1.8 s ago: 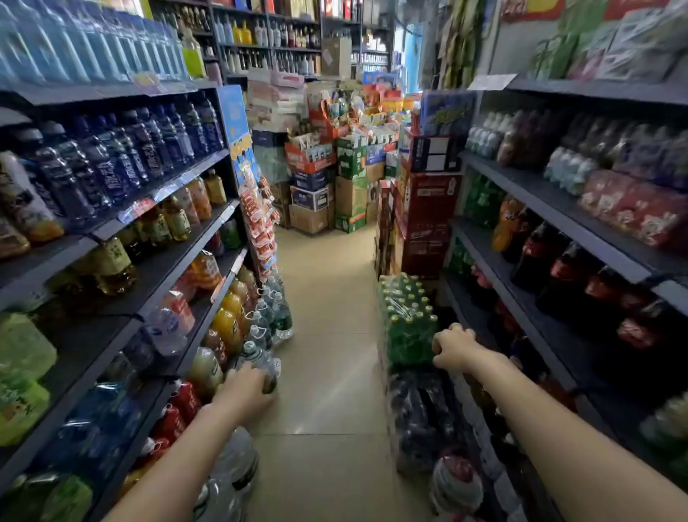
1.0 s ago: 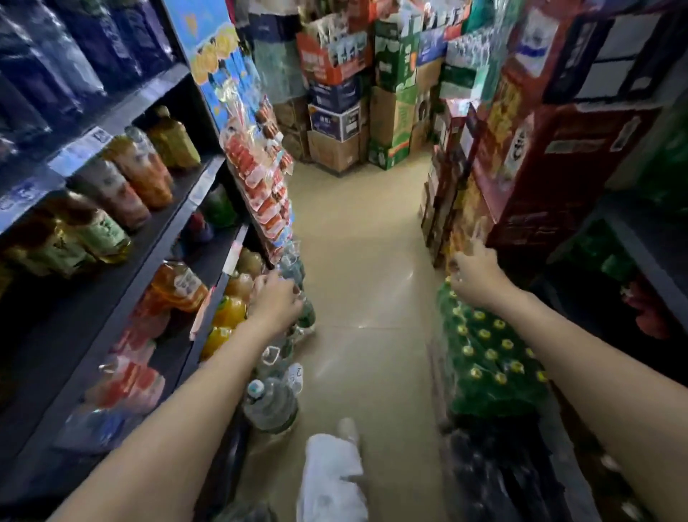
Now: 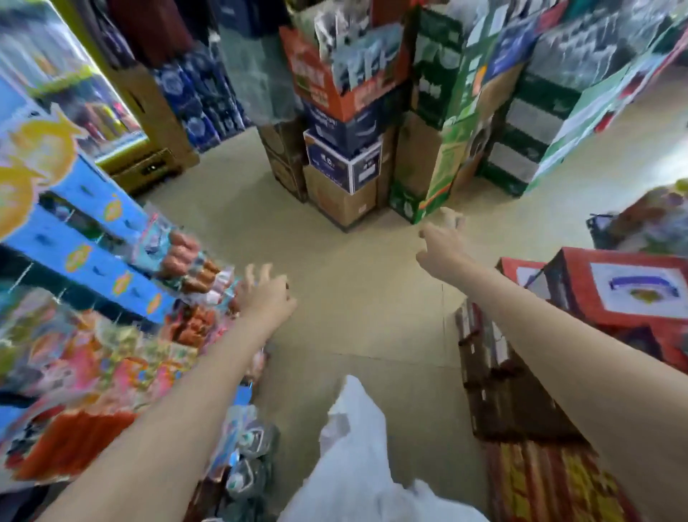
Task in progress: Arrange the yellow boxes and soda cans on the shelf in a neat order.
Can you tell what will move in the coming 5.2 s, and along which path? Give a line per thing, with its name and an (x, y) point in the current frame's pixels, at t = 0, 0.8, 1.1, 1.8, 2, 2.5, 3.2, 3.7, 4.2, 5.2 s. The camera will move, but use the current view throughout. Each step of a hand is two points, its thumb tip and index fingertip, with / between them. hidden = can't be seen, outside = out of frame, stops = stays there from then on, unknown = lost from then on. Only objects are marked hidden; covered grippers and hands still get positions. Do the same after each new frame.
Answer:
left hand: (289, 297)/(287, 285) (203, 121)/(193, 119) (108, 121)/(95, 124) (31, 159)/(27, 171) (15, 172)/(3, 184) outside outside outside outside outside
right hand: (424, 252)/(425, 237) (250, 80)/(246, 78) (145, 82)/(134, 81) outside outside outside outside outside outside outside

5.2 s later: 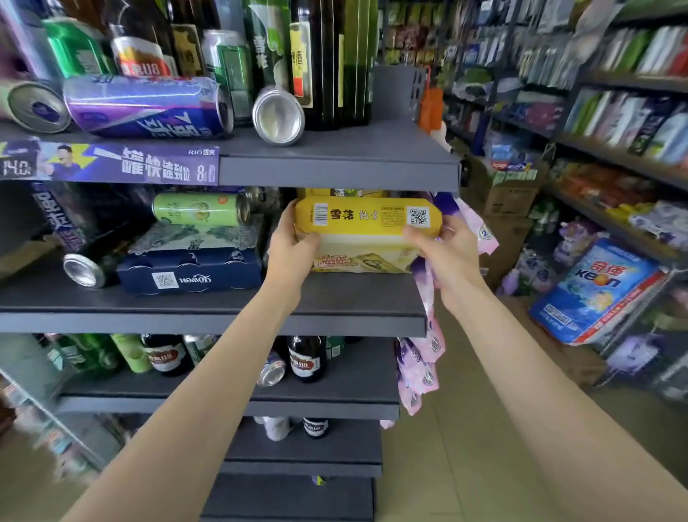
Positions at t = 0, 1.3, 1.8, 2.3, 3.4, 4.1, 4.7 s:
yellow beer multipack box: (365, 229) (359, 230) (327, 227) stops
tall pale blue and green can: (275, 228) (275, 228) (275, 228) (277, 258) (292, 6) (333, 49) (337, 48)
pale pink peach can: (278, 114) (278, 114) (278, 114) (278, 114) (278, 114) (278, 114) (274, 91)
left hand: (313, 237)/(301, 199) (296, 284)/(293, 250) (237, 292)/(239, 262) (205, 301)/(220, 260) (123, 160)/(130, 120) (143, 142)/(155, 129) (118, 133)/(128, 108)
right hand: (399, 229)/(420, 216) (347, 256)/(419, 221) (321, 249)/(357, 231) (266, 263)/(295, 263) (235, 59)/(334, 2) (298, 25)/outside (235, 85)/(282, 64)

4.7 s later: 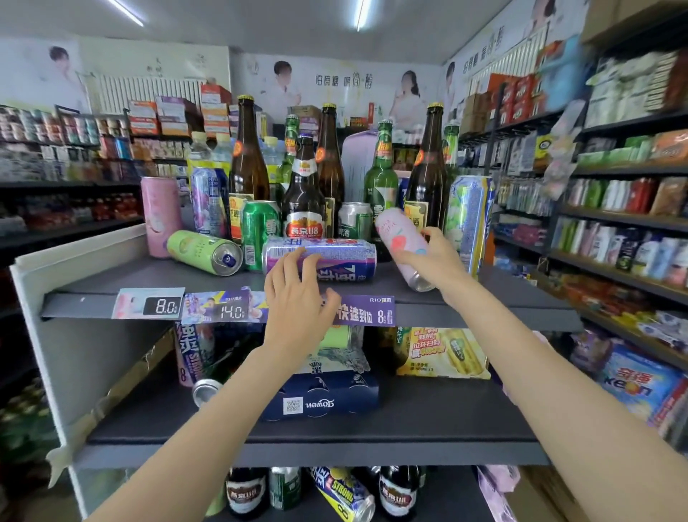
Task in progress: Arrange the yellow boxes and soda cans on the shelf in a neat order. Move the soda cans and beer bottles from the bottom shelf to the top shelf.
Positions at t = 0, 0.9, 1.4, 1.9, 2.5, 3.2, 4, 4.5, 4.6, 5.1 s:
pale pink peach can: (406, 248) (411, 232) stops
tall purple can: (320, 259) (328, 260) (313, 254) (357, 227) stops
light green slim can: (204, 253) (204, 253) (204, 253) (204, 251) (202, 251) (190, 246) hidden hidden hidden hidden
dark U8 beer bottle: (304, 199) (304, 199) (304, 199) (304, 199) (304, 199) (306, 209) (241, 474) outside outside outside
left hand: (328, 289)/(315, 265) (295, 265)/(282, 229) (280, 274)/(275, 226) (274, 260)/(278, 246) (213, 264)/(238, 243) (206, 259)/(213, 236) outside/(144, 491) outside outside outside
right hand: (392, 248)/(416, 231) (387, 227)/(406, 178) (337, 271)/(337, 221) (332, 193)/(354, 168) (319, 202)/(327, 160) (283, 229)/(326, 204) outside/(256, 434) outside outside outside

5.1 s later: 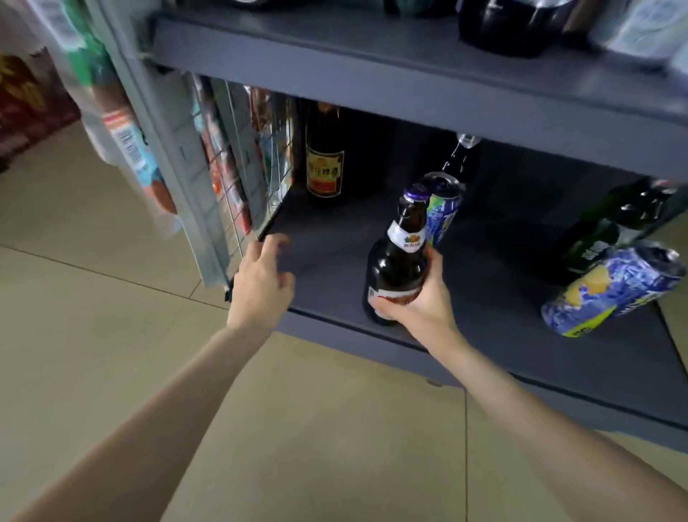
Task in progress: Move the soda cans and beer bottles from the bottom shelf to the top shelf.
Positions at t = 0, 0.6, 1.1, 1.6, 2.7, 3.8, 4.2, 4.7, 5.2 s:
dark U8 beer bottle: (398, 264) (383, 246) (423, 210) (456, 214) (456, 214) hidden hidden hidden hidden
tall blue lime can: (441, 207) (441, 207) (506, 261) (524, 276) hidden hidden hidden hidden hidden
left hand: (277, 276)/(283, 240) (382, 300)/(348, 249) (415, 255)/(381, 214) (405, 298)/(395, 254) unknown
right hand: (370, 300)/(408, 244) (413, 260)/(460, 228) (456, 277)/(498, 248) (464, 286)/(505, 263) unknown

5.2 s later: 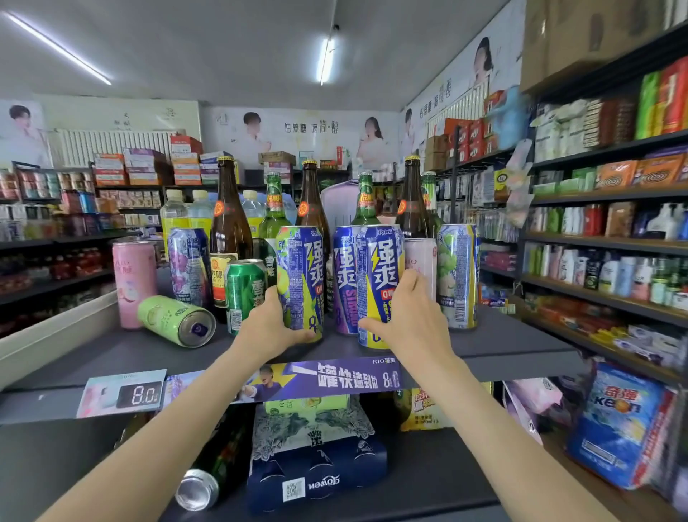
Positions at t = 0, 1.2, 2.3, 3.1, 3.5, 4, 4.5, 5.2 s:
pale pink peach can: (420, 264) (431, 287) (226, 292) (154, 297) (154, 296) (138, 286) (122, 284) (120, 292)
light green slim can: (176, 321) (176, 321) (182, 323) (97, 296) (111, 296) (122, 285) (116, 284) (104, 271)
left hand: (316, 332)/(284, 298) (380, 320)/(351, 297) (154, 318)/(192, 285) (117, 276)/(95, 265) (135, 323)/(103, 299) (146, 312)/(114, 301) (129, 305)/(97, 281) (164, 315)/(120, 300)
right hand: (359, 313)/(397, 281) (404, 278)/(428, 244) (222, 267)/(256, 225) (165, 279)/(200, 246) (174, 318)/(196, 238) (152, 304)/(173, 234) (173, 287)/(167, 232) (224, 302)/(234, 265)

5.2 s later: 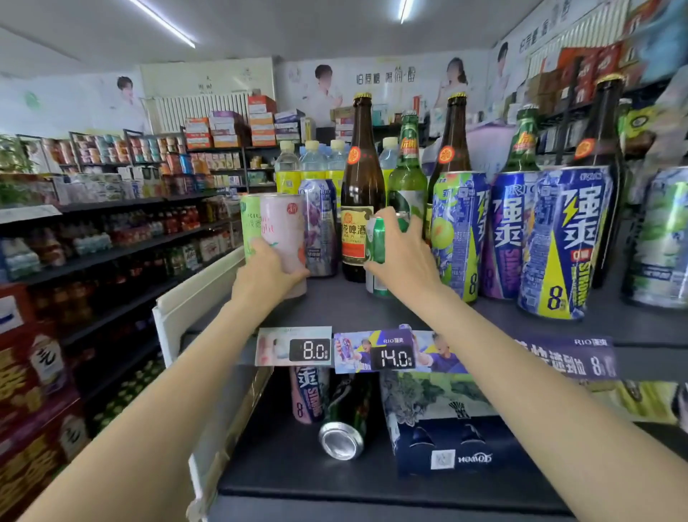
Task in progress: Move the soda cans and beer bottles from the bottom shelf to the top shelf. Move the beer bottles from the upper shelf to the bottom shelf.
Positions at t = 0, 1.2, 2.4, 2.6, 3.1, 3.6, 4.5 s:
short green beer can: (383, 253) outside outside outside outside hidden hidden
left hand: (305, 268)/(263, 252) outside outside outside outside outside outside
right hand: (368, 258)/(378, 217) outside (537, 504)/(569, 486) (543, 517)/(568, 496) outside outside outside

